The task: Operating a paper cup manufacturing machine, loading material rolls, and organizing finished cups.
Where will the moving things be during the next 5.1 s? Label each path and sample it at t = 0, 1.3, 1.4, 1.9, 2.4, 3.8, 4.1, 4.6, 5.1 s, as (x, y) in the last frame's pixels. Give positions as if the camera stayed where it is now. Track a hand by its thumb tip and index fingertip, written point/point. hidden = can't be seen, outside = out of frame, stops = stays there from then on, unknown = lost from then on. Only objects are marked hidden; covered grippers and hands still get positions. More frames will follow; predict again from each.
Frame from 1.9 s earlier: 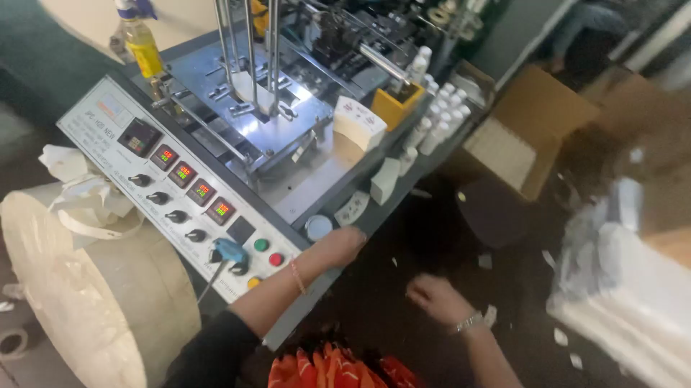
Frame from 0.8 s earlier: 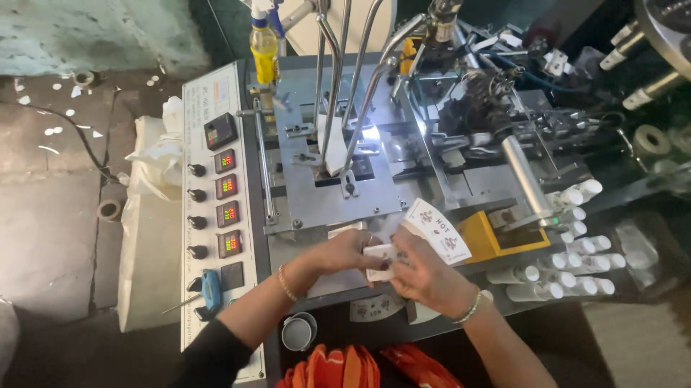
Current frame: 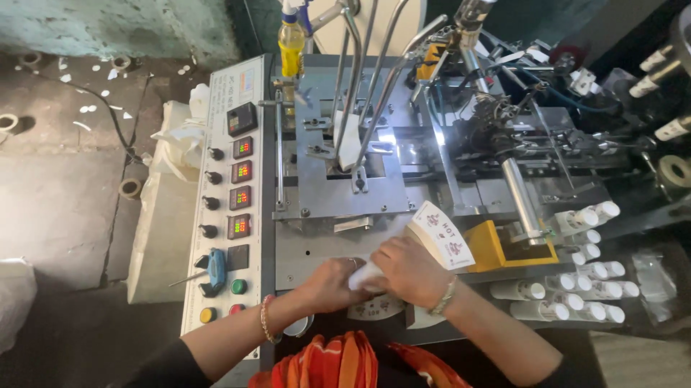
bunch of printed paper cup blanks: (365, 277) (335, 200) (353, 128) (363, 61) (347, 136) stops
bunch of printed paper cup blanks: hidden hidden hidden hidden (427, 222) (339, 305) (342, 282) (336, 277) (329, 229)
left hand: (369, 294)/(366, 273) (310, 223)/(307, 223) (295, 205)/(294, 204) (304, 220)/(304, 218) (308, 231)/(308, 231) (349, 315)/(340, 305) (354, 294)/(353, 269) (345, 286)/(344, 271) (327, 236)/(327, 242)
right hand: (369, 300)/(370, 269) (353, 195)/(356, 183) (385, 134)/(395, 121) (357, 99)/(365, 100) (424, 239)/(432, 221) (370, 307)/(372, 298) (371, 286)/(364, 270) (337, 256)/(354, 263) (311, 196)/(325, 199)

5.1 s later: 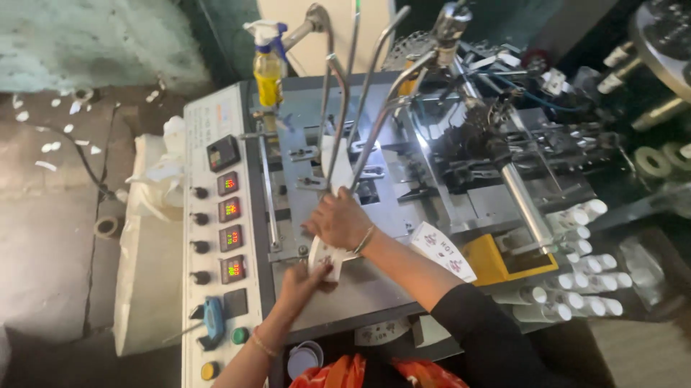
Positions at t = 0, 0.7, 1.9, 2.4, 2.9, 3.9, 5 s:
bunch of printed paper cup blanks: (326, 257) (379, 23) hidden (328, 153) (328, 153) hidden hidden
long stack of white paper cups: hidden hidden outside outside outside (582, 321) (519, 329)
stack of white paper cups: hidden hidden (547, 308) (547, 308) (547, 308) (499, 317) (491, 313)
left hand: (326, 267)/(326, 271) (305, 270)/(308, 271) unknown
right hand: (306, 230)/(321, 230) (404, 81)/(410, 78) outside outside outside (556, 329)/(560, 305) (507, 337)/(511, 325)

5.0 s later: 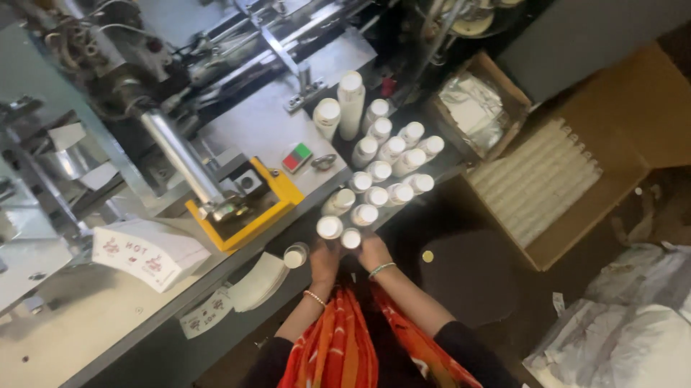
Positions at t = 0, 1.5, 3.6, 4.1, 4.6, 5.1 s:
left hand: (341, 239)/(328, 240) (373, 282)/(369, 292) outside outside outside outside
right hand: (353, 245)/(356, 231) outside unknown

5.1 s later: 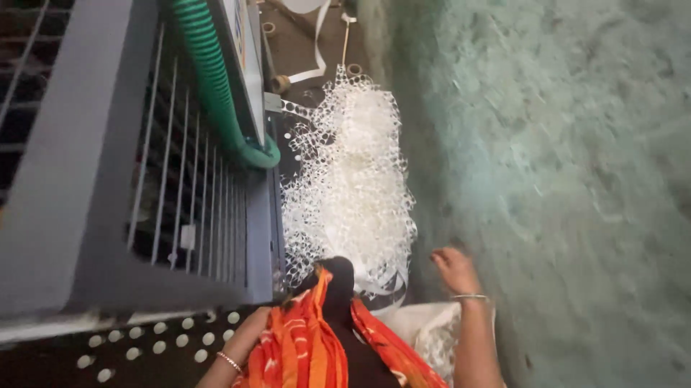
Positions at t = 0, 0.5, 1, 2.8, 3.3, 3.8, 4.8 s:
left hand: (282, 308)/(290, 319) (341, 178)/(338, 182) (311, 96)/(311, 101) outside outside outside outside
right hand: (433, 259)/(434, 254) (475, 54)/(476, 55) (438, 32)/(440, 33) outside outside outside outside

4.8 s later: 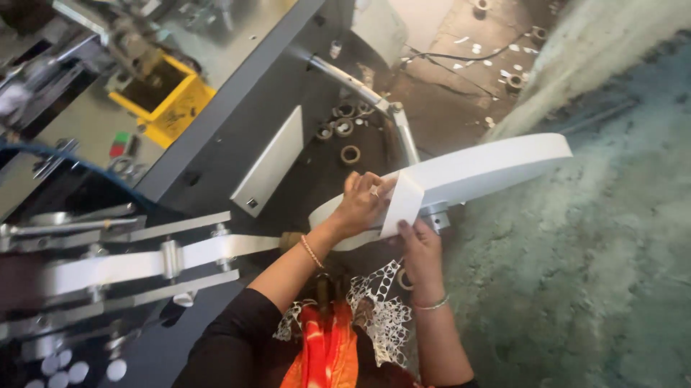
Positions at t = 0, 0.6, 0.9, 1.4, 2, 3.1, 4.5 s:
large white paper roll: (437, 185) (443, 186) (447, 178) (448, 176) (447, 172) (430, 180) (424, 187)
left hand: (386, 203)/(397, 181) (482, 174)/(507, 154) (523, 164)/(543, 149) (569, 153)/(570, 148) (570, 159)/(564, 157) (543, 152)/(575, 124) (402, 228)/(408, 233)
right hand: (401, 223)/(396, 217) (409, 220)/(416, 225) (478, 250)/(472, 252) (592, 221)/(590, 222) (548, 182)/(539, 183) (478, 202)/(479, 203) (432, 218)/(436, 216)

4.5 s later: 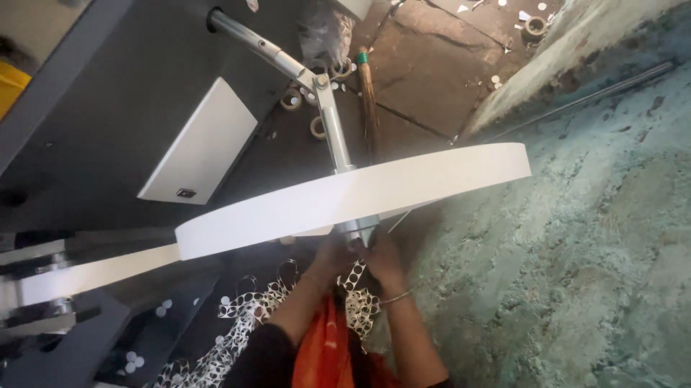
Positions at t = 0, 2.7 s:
left hand: (338, 238)/(346, 245) outside
right hand: (355, 240)/(367, 235) outside

